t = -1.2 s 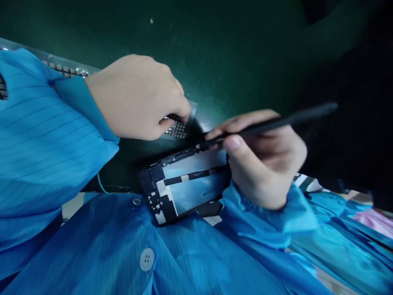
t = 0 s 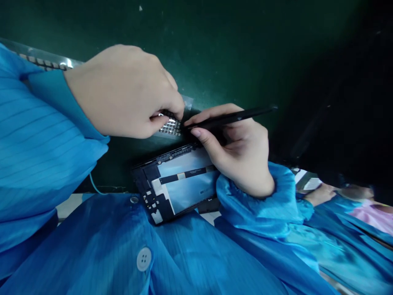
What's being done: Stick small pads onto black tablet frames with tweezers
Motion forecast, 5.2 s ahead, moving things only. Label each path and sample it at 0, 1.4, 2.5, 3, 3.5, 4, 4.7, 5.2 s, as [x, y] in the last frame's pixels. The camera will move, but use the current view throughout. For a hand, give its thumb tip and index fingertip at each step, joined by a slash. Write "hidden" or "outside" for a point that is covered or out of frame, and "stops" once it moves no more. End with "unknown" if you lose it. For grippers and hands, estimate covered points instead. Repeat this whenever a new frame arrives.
black tweezers: [228, 119] [228, 117] [249, 55] [256, 46] [285, 208] [286, 203] hidden hidden
black tablet frame: [190, 177] [190, 177] [190, 177] [190, 177] [222, 177] [205, 169] [220, 193] hidden
left hand: [167, 109]/[166, 115] [171, 109]/[165, 108] [171, 99]/[169, 98] [165, 103]/[165, 93] [213, 204]/[161, 159] [180, 185]/[150, 152] [201, 201]/[205, 155] outside
right hand: [190, 131]/[191, 124] [192, 128]/[191, 122] [203, 79]/[202, 75] [213, 74]/[216, 69] [256, 197]/[260, 196] [255, 191]/[264, 190] [203, 224]/[216, 207] unknown

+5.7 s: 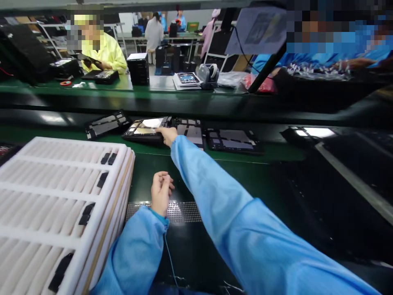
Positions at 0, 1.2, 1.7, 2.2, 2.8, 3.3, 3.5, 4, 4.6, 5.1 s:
black tweezers: hidden [230, 196] [236, 200] [240, 261] [232, 206] [245, 225] [243, 252] [249, 229] [232, 210] [266, 233]
black tablet frame: [146, 129] [232, 260] stops
left hand: [167, 172]/[167, 170] [205, 215]/[207, 211] [205, 212]/[206, 208] [204, 213]/[208, 206] [203, 215]/[204, 212] [203, 214]/[209, 211] [203, 214]/[208, 211] [203, 215]/[207, 212] [205, 215]/[206, 212] [211, 215]/[208, 212]
right hand: [154, 125]/[157, 128] [220, 204]/[218, 199] [226, 215]/[223, 208] [221, 266]/[218, 252] [218, 214]/[219, 209] [228, 231]/[227, 227] [227, 256]/[224, 248] [226, 235]/[223, 226] [218, 217]/[220, 212] [247, 234]/[246, 229]

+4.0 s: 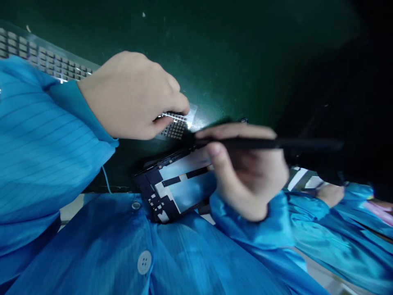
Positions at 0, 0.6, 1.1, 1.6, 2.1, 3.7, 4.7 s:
black tweezers: [267, 143] [239, 102] [273, 147] [242, 101] [269, 102] [299, 191] hidden
black tablet frame: [192, 177] [192, 177] [192, 177] [192, 177] [192, 177] [231, 176] [233, 202]
left hand: [167, 112]/[174, 109] [171, 111]/[172, 109] [183, 112]/[176, 108] [181, 121]/[167, 107] [197, 122]/[165, 104] [199, 184]/[168, 149] [197, 198]/[215, 158]
right hand: [199, 146]/[204, 134] [199, 115]/[203, 108] [230, 144]/[236, 138] [207, 119]/[205, 110] [224, 118]/[221, 115] [268, 186]/[269, 181] [206, 218]/[220, 203]

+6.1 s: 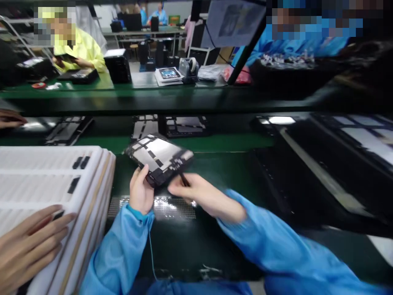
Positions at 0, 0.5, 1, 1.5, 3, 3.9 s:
black tweezers: [185, 181] [286, 230] [211, 202] [218, 223] [219, 238] [214, 212]
black tablet frame: [158, 158] [220, 259] [217, 260] stops
left hand: [150, 167]/[156, 164] [200, 230]/[201, 218] [187, 214]/[189, 212] [188, 213]/[190, 207] [192, 212]/[190, 207] [187, 212]/[186, 210]
right hand: [166, 180]/[176, 190] [258, 229]/[252, 224] [200, 213]/[198, 209] [206, 230]/[203, 224] [208, 241]/[206, 235] [202, 221]/[200, 216]

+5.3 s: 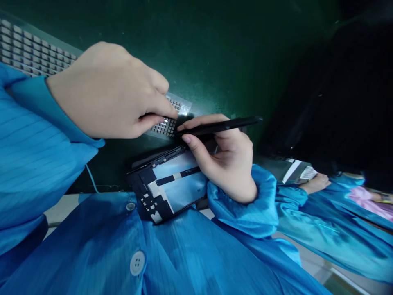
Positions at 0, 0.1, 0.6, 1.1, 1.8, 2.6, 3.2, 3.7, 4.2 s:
black tweezers: [220, 126] [236, 123] [277, 141] [237, 73] [292, 182] [276, 214] [286, 223] [278, 209] [271, 202]
black tablet frame: [182, 177] [182, 177] [182, 177] [182, 177] [196, 171] [196, 170] [194, 173] [195, 165] [196, 164]
left hand: [162, 112]/[160, 111] [161, 112]/[160, 110] [165, 111]/[159, 100] [160, 110]/[158, 104] [184, 180]/[164, 143] [180, 192]/[169, 146] [175, 187]/[179, 136] stops
right hand: [184, 136]/[183, 130] [200, 131]/[197, 129] [232, 137]/[237, 136] [192, 93]/[195, 86] [259, 177]/[262, 173] [252, 201]/[247, 205] [326, 212]/[252, 200] [242, 194]/[258, 191] [240, 189]/[250, 189]

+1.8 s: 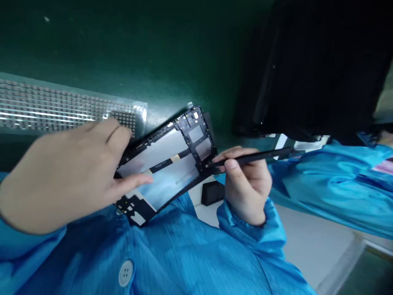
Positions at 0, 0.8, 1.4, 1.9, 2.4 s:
black tweezers: [252, 157] [254, 193] [263, 200] [252, 187] [246, 182]
left hand: [146, 176]/[131, 145] [151, 189]/[137, 147] [146, 185]/[143, 136] stops
right hand: [225, 159]/[226, 155] [232, 185]/[226, 190] [293, 180]/[230, 184] [220, 180]/[229, 173] [217, 176]/[223, 173]

